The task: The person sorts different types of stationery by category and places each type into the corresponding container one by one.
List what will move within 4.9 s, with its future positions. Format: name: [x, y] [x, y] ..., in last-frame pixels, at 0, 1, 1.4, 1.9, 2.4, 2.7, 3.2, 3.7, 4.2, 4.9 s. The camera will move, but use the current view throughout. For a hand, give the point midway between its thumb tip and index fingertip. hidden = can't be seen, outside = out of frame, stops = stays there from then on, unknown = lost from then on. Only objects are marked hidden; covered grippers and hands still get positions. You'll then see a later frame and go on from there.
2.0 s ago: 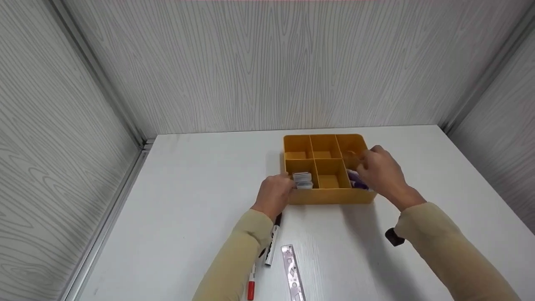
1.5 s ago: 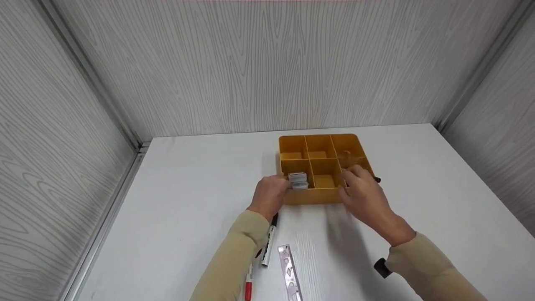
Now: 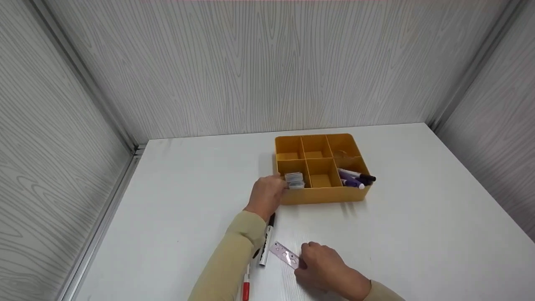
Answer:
pink transparent ruler: [294, 261] [317, 228] [342, 197] [356, 161] [353, 154] [350, 160] stops
right hand: [298, 264] [323, 231] [342, 195] [359, 163] [359, 156] [357, 156] [353, 159] [375, 163] [367, 171] [361, 175]

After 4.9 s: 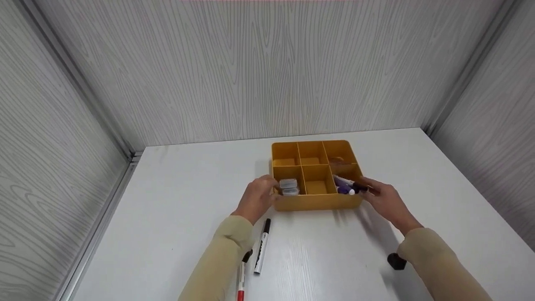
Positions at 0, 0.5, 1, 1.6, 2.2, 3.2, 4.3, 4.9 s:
white marker with black cap: [262, 246] [262, 246] [262, 246] [266, 245] [292, 229] [345, 190] [349, 183] [349, 185]
left hand: [278, 190] [272, 187] [267, 211] [266, 239] [291, 226] [344, 180] [351, 180] [349, 178]

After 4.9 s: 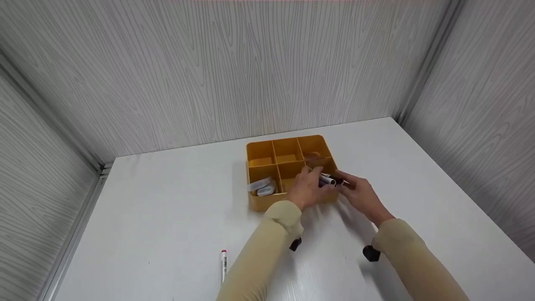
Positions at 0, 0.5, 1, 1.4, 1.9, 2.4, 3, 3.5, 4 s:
white marker with red cap: [224, 272] [224, 272] [224, 272] [224, 272] [224, 272] [220, 287] [228, 268] [263, 222] [302, 187]
left hand: [323, 172] [298, 170] [260, 188] [239, 228] [228, 254] [229, 259] [243, 244] [278, 216] [306, 182]

